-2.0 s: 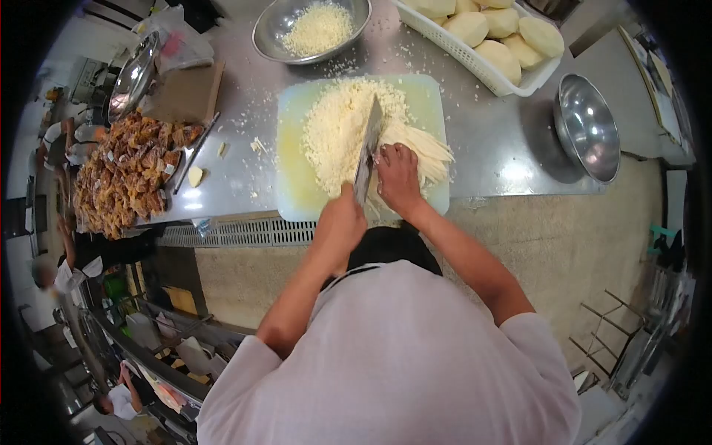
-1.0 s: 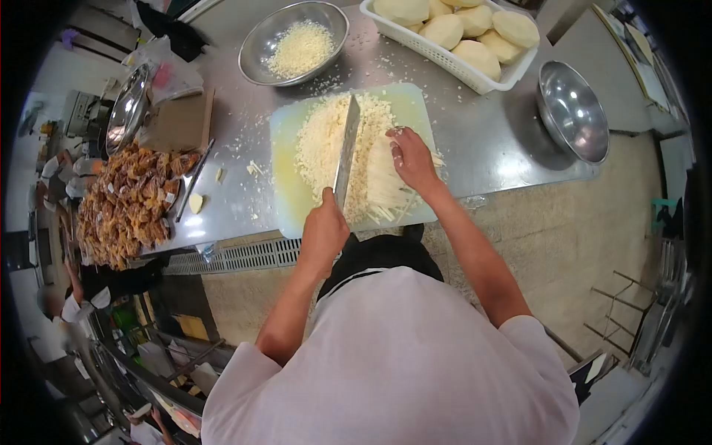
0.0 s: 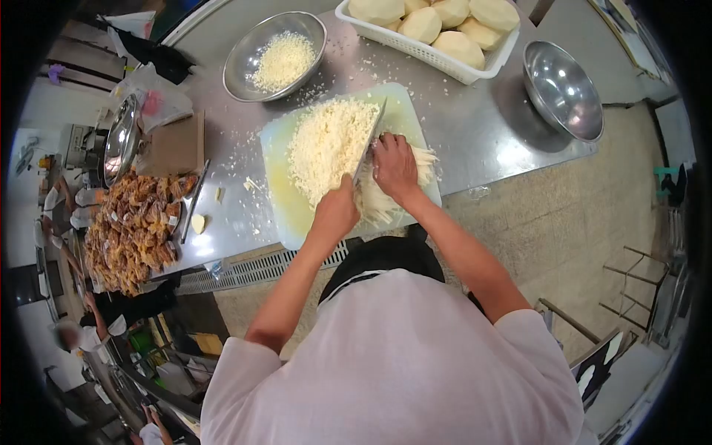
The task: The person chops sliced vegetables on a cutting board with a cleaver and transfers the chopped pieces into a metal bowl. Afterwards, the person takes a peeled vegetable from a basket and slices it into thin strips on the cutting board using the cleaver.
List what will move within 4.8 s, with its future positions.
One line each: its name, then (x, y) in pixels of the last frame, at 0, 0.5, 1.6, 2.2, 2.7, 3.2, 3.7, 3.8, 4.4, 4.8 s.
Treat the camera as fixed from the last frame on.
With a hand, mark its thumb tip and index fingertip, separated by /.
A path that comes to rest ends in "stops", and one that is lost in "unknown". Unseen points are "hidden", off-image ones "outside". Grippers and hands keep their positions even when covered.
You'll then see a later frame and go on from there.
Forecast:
steel cleaver: (370, 141) (366, 146) (363, 142) (366, 160) (360, 174) (365, 156) (359, 166) (362, 151) (353, 157) (369, 141)
bunch of pale vegetable strips: (393, 181) (392, 180) (394, 180) (400, 166) (401, 169) (403, 165) (394, 180) stops
left hand: (347, 200)/(346, 186) (342, 207)/(339, 192) (346, 194)/(342, 183) (353, 219)/(349, 209) (356, 231)/(350, 223) (365, 212)/(359, 207) (361, 224)/(350, 215) (359, 208)/(350, 196) (343, 209)/(337, 199) (349, 193)/(347, 183)
right hand: (379, 154)/(377, 144) (379, 155)/(377, 141) (381, 155)/(379, 143) (379, 181)/(373, 169) (379, 180)/(373, 168) (381, 182)/(373, 170) (384, 168)/(380, 156) (388, 150)/(384, 140) (395, 145)/(390, 137) (390, 153)/(391, 144)

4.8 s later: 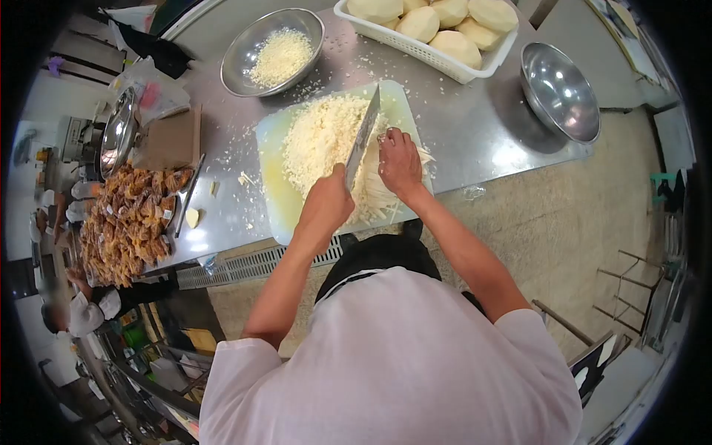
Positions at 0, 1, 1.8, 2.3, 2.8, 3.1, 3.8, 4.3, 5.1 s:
steel cleaver: (363, 137) (371, 144) (376, 140) (353, 137) (374, 139) (386, 136) (380, 138) (357, 183) (292, 153)
left hand: (342, 188)/(340, 178) (347, 200)/(346, 187) (362, 196)/(358, 184) (339, 197)/(332, 186) (350, 190)/(347, 179) (358, 183)/(357, 171) (355, 181)/(352, 171) (339, 229)/(333, 221) (278, 204)/(275, 193)
right hand: (384, 150)/(385, 141) (384, 153)/(384, 142) (386, 155)/(385, 142) (395, 142)/(391, 134) (393, 149)/(393, 142) (393, 153)/(393, 142) (393, 150)/(393, 141) (403, 145)/(399, 137) (366, 105)/(363, 95)

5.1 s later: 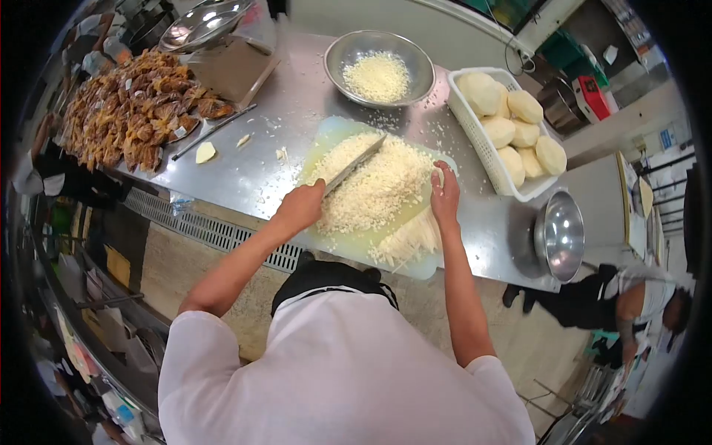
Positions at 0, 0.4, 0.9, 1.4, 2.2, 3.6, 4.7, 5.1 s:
steel cleaver: (355, 166) (337, 157) (361, 152) (302, 197) (400, 162) (416, 212) (417, 196) (428, 208)
pile of diced pale vegetable: (373, 184) (359, 182) (355, 194) (371, 184) stops
left hand: (313, 200)/(316, 189) (296, 188)/(298, 180) (313, 170)/(319, 165) (300, 235)/(300, 228) (362, 207)/(360, 200) (381, 251)/(378, 244) (382, 227)/(382, 216) (382, 237)/(384, 227)
right hand: (437, 171)/(438, 161) (412, 146)/(414, 138) (390, 178)/(385, 166) (387, 255)/(419, 208) (395, 236)/(426, 206) (409, 223)/(416, 211) (430, 225)/(432, 219) (420, 222)/(425, 215)

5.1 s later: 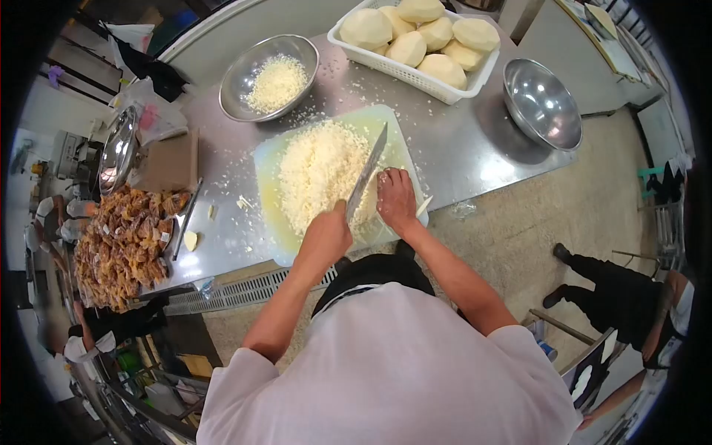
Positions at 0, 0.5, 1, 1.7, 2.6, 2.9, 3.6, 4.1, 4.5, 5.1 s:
steel cleaver: (368, 170) (379, 167) (373, 175) (367, 170) (374, 169) (382, 169) (386, 177) (389, 169) (387, 175) (358, 183)
bunch of pale vegetable strips: (378, 198) (385, 203) (381, 202) (385, 203) (388, 203) stops
left hand: (342, 223)/(339, 213) (358, 215)/(356, 205) (355, 229)/(351, 219) (354, 222)/(349, 218) (351, 226)/(348, 215) (356, 220)/(355, 210) (365, 224)/(361, 217) (368, 214)/(365, 205) (370, 223)/(364, 218) (341, 237)/(335, 233)
right hand: (381, 183)/(381, 175) (382, 187)/(381, 175) (383, 187)/(381, 173) (385, 186)/(384, 175) (392, 190)/(390, 180) (391, 190)/(387, 178) (393, 193)/(390, 180) (393, 193)/(391, 182) (393, 194)/(392, 181) (399, 194)/(395, 182)

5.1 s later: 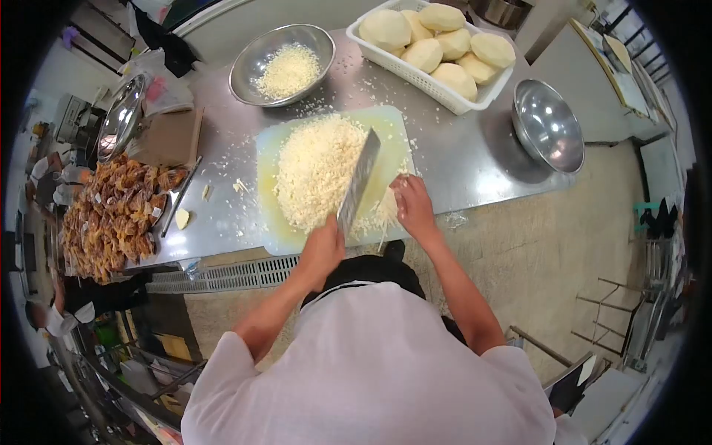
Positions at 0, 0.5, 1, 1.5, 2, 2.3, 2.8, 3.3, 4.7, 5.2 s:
steel cleaver: (359, 180) (315, 156) (292, 160) (262, 145) (285, 149) (249, 210) (278, 154) (342, 162) (378, 170) (383, 167)
bunch of pale vegetable strips: (388, 207) (389, 209) (386, 196) (381, 204) (381, 204) (381, 204) (371, 201) (378, 200) (380, 206) (384, 207)
pile of diced pale vegetable: (323, 172) (317, 164) (318, 172) (311, 173) (314, 188) (318, 183) (325, 175) stops
left hand: (336, 232)/(330, 227) (285, 216)/(283, 211) (269, 210)/(267, 201) (235, 184)/(236, 177) (256, 188)/(254, 183) (253, 244)/(253, 244) (279, 210)/(275, 208) (321, 208)/(318, 202) (361, 220)/(358, 213) (371, 215)/(366, 211)
right hand: (398, 196)/(396, 183) (391, 239)/(385, 228) (376, 195)/(376, 190) (337, 129)/(339, 117) (348, 139)/(342, 133) (368, 152)/(378, 139) (367, 207)/(373, 177) (372, 214)/(381, 183) (382, 202)/(379, 187) (384, 202)/(382, 188)

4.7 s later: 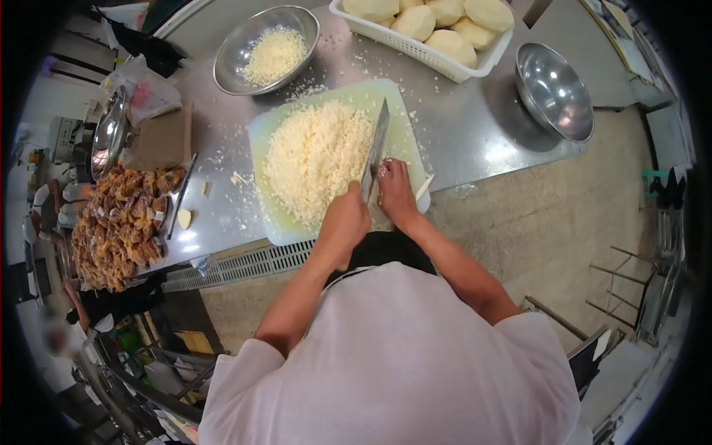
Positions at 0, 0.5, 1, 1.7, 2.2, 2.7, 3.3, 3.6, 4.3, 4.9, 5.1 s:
steel cleaver: (376, 149) (381, 145) (374, 152) (363, 146) (379, 156) (391, 161) (390, 155) (386, 151) (378, 151) (391, 154) (396, 147)
left hand: (363, 203)/(359, 195) (372, 197)/(367, 193) (360, 204)/(354, 197) (346, 195)/(340, 184) (357, 207)/(355, 196) (361, 210)/(360, 198) (369, 209)/(364, 202) (364, 205)/(360, 197) (354, 206)/(350, 198) (367, 206)/(364, 198) (373, 195)/(370, 189)
right hand: (384, 181)/(380, 166) (386, 181)/(382, 167) (393, 178)/(389, 167) (410, 178)/(408, 160) (399, 176)/(396, 168) (397, 185)/(394, 171) stops

